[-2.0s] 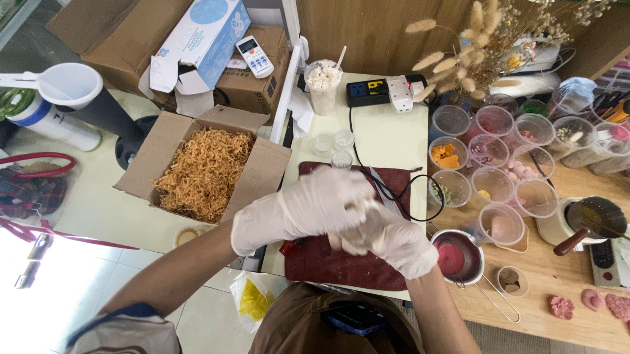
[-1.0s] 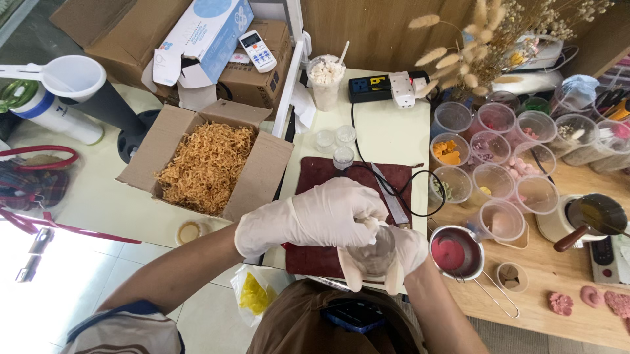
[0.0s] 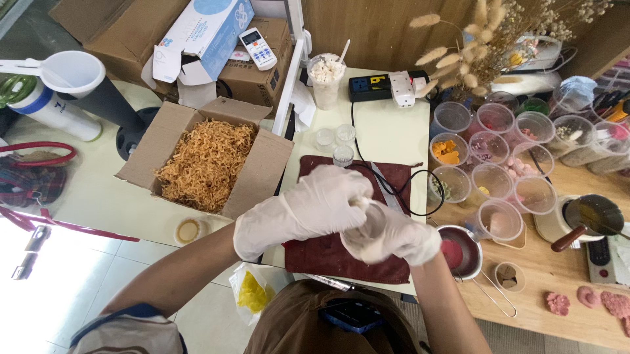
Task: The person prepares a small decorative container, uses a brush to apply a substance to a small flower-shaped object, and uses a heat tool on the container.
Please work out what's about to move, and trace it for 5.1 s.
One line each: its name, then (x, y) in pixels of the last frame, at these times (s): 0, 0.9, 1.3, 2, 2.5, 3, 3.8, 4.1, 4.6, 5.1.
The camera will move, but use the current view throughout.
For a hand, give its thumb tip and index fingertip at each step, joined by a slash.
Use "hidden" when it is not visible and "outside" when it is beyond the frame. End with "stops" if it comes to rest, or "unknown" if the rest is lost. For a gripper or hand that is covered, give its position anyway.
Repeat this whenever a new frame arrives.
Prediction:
small clear glass jar: (363, 226) (362, 224) (371, 197) (374, 203) (367, 224) (365, 214) (364, 210) (367, 219) (377, 212) (373, 190)
crumpled white tissue: (362, 203) (359, 199) (363, 183) (366, 183) (362, 200) (358, 193) (359, 188) (367, 192) (373, 187) (362, 171)
left hand: (359, 205)/(358, 205) (358, 202)/(353, 205) (365, 185)/(357, 182) (361, 191)/(355, 186) (360, 209)/(359, 207) (362, 194)/(364, 190) (359, 195)/(358, 195) (366, 198)/(361, 198) (372, 190)/(373, 188) (360, 173)/(353, 171)
right hand: (376, 269)/(334, 228) (368, 270)/(333, 224) (338, 208)/(362, 172) (333, 221)/(363, 181) (375, 267)/(337, 212) (344, 227)/(352, 193) (348, 233)/(345, 197) (373, 255)/(337, 199) (351, 231)/(353, 184) (335, 210)/(356, 169)

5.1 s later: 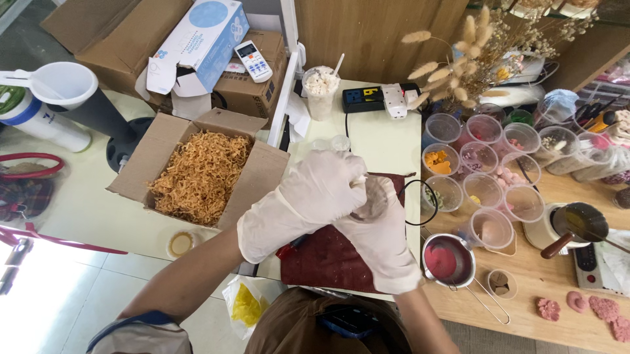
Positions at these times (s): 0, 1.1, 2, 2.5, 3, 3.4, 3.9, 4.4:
small clear glass jar: (369, 201) (360, 218) (369, 242) (370, 206) (365, 216) (368, 215) (363, 212) (376, 231)
crumpled white tissue: (358, 183) (352, 195) (366, 213) (360, 188) (355, 195) (362, 192) (354, 183) (376, 206)
left hand: (356, 184)/(350, 183) (354, 202)/(353, 198) (362, 220)/(357, 220) (359, 193)/(354, 188) (354, 202)/(346, 203) (363, 201)/(361, 197) (357, 185)/(350, 182) (368, 211)/(361, 213)
right hand: (332, 221)/(352, 180) (339, 235)/(345, 193) (381, 281)/(333, 220) (337, 210)/(363, 182) (354, 268)/(330, 205) (345, 228)/(356, 189) (336, 236)/(353, 188) (364, 269)/(343, 214)

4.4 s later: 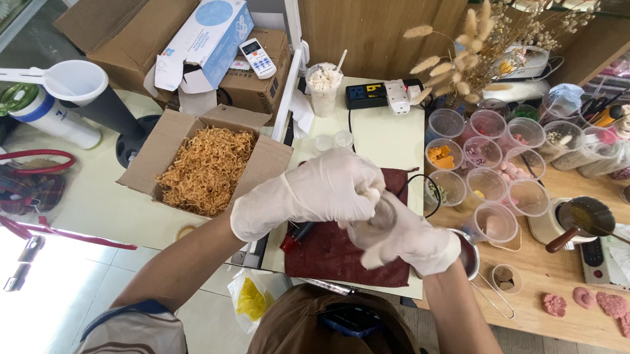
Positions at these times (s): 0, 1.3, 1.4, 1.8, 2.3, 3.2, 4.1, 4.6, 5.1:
small clear glass jar: (372, 221) (383, 242) (379, 238) (390, 192) (371, 188) (349, 220) (392, 145) (378, 144) (378, 144)
crumpled white tissue: (371, 197) (383, 213) (384, 196) (306, 165) (362, 194) (350, 222) (305, 236) (324, 239) (369, 213)
left hand: (364, 201)/(357, 204) (384, 221)/(377, 219) (386, 200)/(389, 202) (305, 149)/(318, 145) (333, 187)/(356, 180) (362, 229)/(369, 212) (297, 218)/(318, 218) (318, 220)/(330, 211) (358, 195)/(366, 193)
right hand: (360, 258)/(339, 205) (399, 275)/(356, 246) (385, 228)/(360, 219) (353, 216)/(366, 180) (340, 201)/(372, 172) (317, 244)/(342, 185) (384, 158)/(398, 142) (368, 155)/(392, 129) (368, 203)/(367, 201)

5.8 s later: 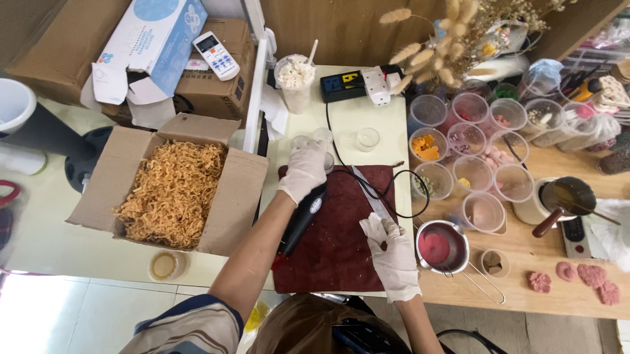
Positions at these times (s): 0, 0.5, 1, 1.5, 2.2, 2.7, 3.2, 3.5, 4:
crumpled white tissue: (375, 229) (380, 229) (469, 245) stops
small clear ribbed glass cup: (324, 162) (322, 161) (346, 240) (494, 261) outside outside outside outside outside
long thin gold spoon: (589, 209) (589, 209) (589, 209) (586, 217) outside outside outside outside outside
left hand: (318, 168)/(322, 146) (328, 174)/(322, 147) (353, 253)/(345, 211) (510, 268)/(495, 237) outside outside outside outside outside
right hand: (372, 239)/(381, 217) (377, 239)/(385, 223) (469, 238)/(470, 231) (579, 215)/(579, 218) outside outside outside outside outside

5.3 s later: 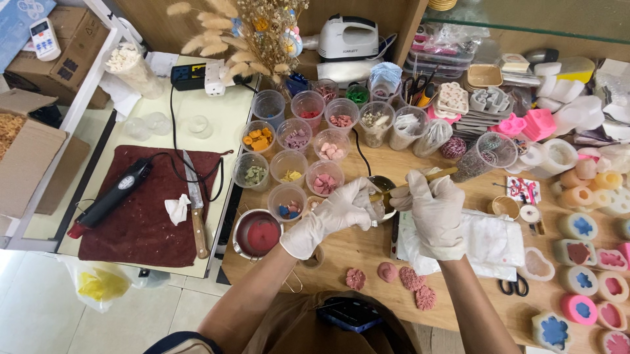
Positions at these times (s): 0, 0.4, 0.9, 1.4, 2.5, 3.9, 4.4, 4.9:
small clear ribbed glass cup: (369, 201) (369, 196) (365, 196) (359, 189) (357, 191) (329, 194) (353, 203) (349, 202)
long thin gold spoon: (413, 183) (416, 191) (407, 191) (399, 192) (393, 188) (420, 204) (386, 199) (380, 194)
left hand: (368, 225)/(381, 191) (369, 219)/(380, 183) (356, 216)/(376, 185) (369, 206)/(380, 176) (366, 196)/(373, 172) (343, 203)/(336, 177) (348, 216)/(366, 194) (347, 217)/(362, 193)
right hand: (413, 174)/(410, 184) (417, 182)/(408, 190) (407, 196)/(401, 193) (394, 202)/(389, 197) (388, 188)/(385, 187) (420, 205)/(413, 203) (374, 210)/(367, 205) (374, 197)/(371, 200)

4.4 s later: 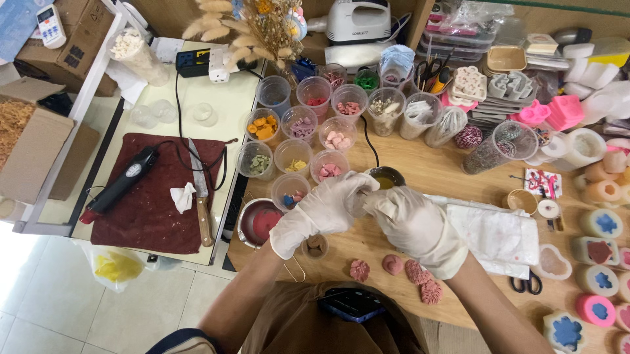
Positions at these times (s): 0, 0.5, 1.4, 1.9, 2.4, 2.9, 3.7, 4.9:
small clear ribbed glass cup: (358, 200) (353, 198) (347, 211) (350, 203) (358, 199) (351, 204) stops
long thin gold spoon: (392, 198) (386, 192) (386, 220) (396, 207) (389, 199) (399, 204) (394, 213) (393, 216)
left hand: (352, 212)/(371, 190) (351, 214)/(368, 189) (337, 232)/(374, 212) (348, 213)/(371, 185) (355, 211)/(371, 177) (344, 212)/(365, 185) (339, 207)/(359, 192) (334, 219)/(358, 202)
right hand: (379, 208)/(371, 203) (379, 196)/(376, 197) (385, 215)/(374, 216) (386, 206)/(378, 212) (375, 199)/(377, 202) (388, 204)/(381, 201) (387, 219)/(381, 209) (383, 217)/(390, 227)

